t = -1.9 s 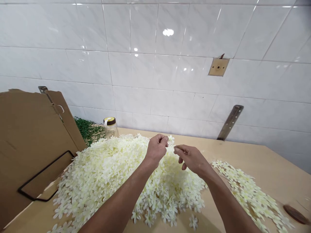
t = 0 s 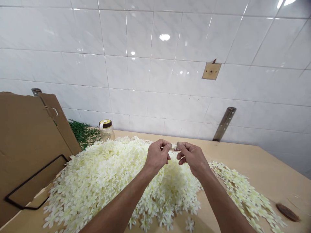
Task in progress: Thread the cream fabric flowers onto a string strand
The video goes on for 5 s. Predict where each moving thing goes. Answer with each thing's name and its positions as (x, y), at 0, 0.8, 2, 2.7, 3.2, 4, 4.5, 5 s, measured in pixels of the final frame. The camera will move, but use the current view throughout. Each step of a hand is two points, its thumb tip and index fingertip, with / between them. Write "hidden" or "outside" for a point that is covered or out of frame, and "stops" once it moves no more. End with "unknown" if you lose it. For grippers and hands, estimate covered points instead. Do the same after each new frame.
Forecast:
cream fabric flower: (174, 146) (167, 143) (176, 148) (172, 150) (172, 150) stops
left hand: (170, 145)/(171, 148) (165, 140)/(164, 143) (176, 146)/(174, 151) (174, 147)/(175, 151) (172, 145)/(174, 149) (174, 145)/(175, 150) stops

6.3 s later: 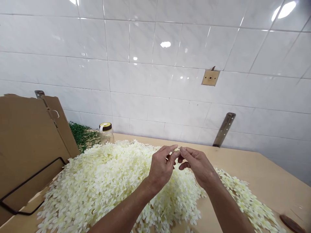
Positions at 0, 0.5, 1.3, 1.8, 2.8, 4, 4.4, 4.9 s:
cream fabric flower: (178, 150) (176, 151) (168, 146) (176, 152) (173, 147) (178, 182) (179, 191) (168, 199)
left hand: (177, 153)/(179, 147) (175, 153)/(178, 153) (168, 144)/(169, 153) (180, 155)/(175, 156) (173, 148)/(172, 153) (159, 172)/(159, 179) (172, 218)/(173, 224) (165, 200)/(165, 209)
right hand: (182, 148)/(177, 158) (178, 149)/(178, 160) (182, 147)/(180, 156) (190, 144)/(187, 149) (196, 174)/(200, 175) (182, 177)/(181, 188) (181, 184)/(183, 202) (172, 193)/(173, 207)

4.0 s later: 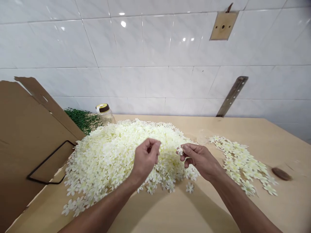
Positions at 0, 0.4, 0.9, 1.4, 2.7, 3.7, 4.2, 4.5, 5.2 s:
cream fabric flower: (180, 151) (180, 157) (170, 165) (166, 166) stops
left hand: (160, 144)/(161, 150) (174, 178)/(175, 182) (167, 166)/(169, 171) (167, 165)/(167, 169) (166, 162)/(165, 168) (165, 160)/(166, 170) (166, 164)/(167, 168) stops
right hand: (183, 146)/(182, 155) (182, 152)/(184, 165) (174, 160)/(175, 170) (171, 169)/(166, 163) (180, 159)/(176, 154) (169, 166)/(167, 167) (171, 163)/(169, 165) stops

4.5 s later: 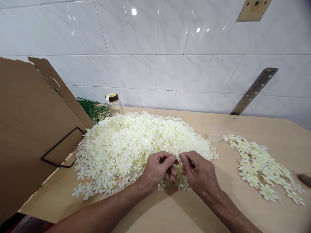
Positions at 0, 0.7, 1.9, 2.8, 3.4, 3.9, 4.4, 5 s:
cream fabric flower: hidden hidden hidden hidden hidden hidden (191, 153) (212, 140)
right hand: (183, 156)/(181, 162) (181, 158)/(180, 161) (192, 155)/(189, 149) (182, 159)/(179, 162) (185, 158)/(181, 162) (185, 155)/(184, 162) (195, 150)/(192, 155) (216, 142)/(215, 140)

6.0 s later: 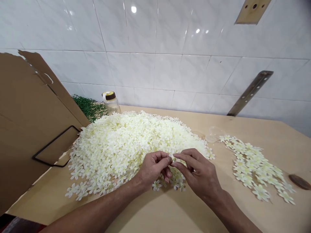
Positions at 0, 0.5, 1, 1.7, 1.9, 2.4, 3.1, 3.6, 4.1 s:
left hand: (173, 158)/(173, 164) (174, 158)/(175, 165) (173, 156)/(174, 167) (174, 157)/(174, 165) (173, 156)/(174, 164) stops
right hand: (178, 162)/(174, 156) (179, 160)/(176, 162) (180, 157)/(180, 164) (178, 158)/(177, 161) (179, 157)/(176, 161) (178, 159)/(175, 157) (179, 158)/(183, 169) (179, 157)/(184, 171) (173, 161)/(175, 165)

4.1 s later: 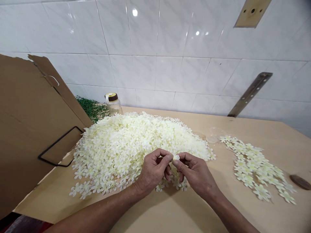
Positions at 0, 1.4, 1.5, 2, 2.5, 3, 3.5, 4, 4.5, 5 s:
cream fabric flower: (176, 157) (177, 158) (176, 158) (175, 161) (174, 160) (174, 160) (171, 158) (189, 138) (186, 134) (187, 130)
cream fabric flower: hidden hidden (182, 156) (195, 152) (195, 151) (195, 151) (190, 152) (194, 138) (190, 133) (190, 130)
left hand: (172, 155)/(172, 159) (175, 157)/(174, 158) (173, 156)/(173, 159) (173, 156)/(171, 160) (172, 156)/(171, 160) (173, 156)/(171, 160) (171, 154)/(174, 152) (190, 136)/(192, 136) (188, 133)/(188, 135) (187, 127)/(184, 131)
right hand: (174, 161)/(176, 165) (184, 155)/(184, 158) (185, 155)/(185, 158) (198, 151)/(198, 157) (198, 148)/(198, 159) (198, 147)/(197, 157) (193, 151)/(193, 158) (197, 139)/(198, 146) (192, 134)/(192, 140) (189, 132)/(185, 133)

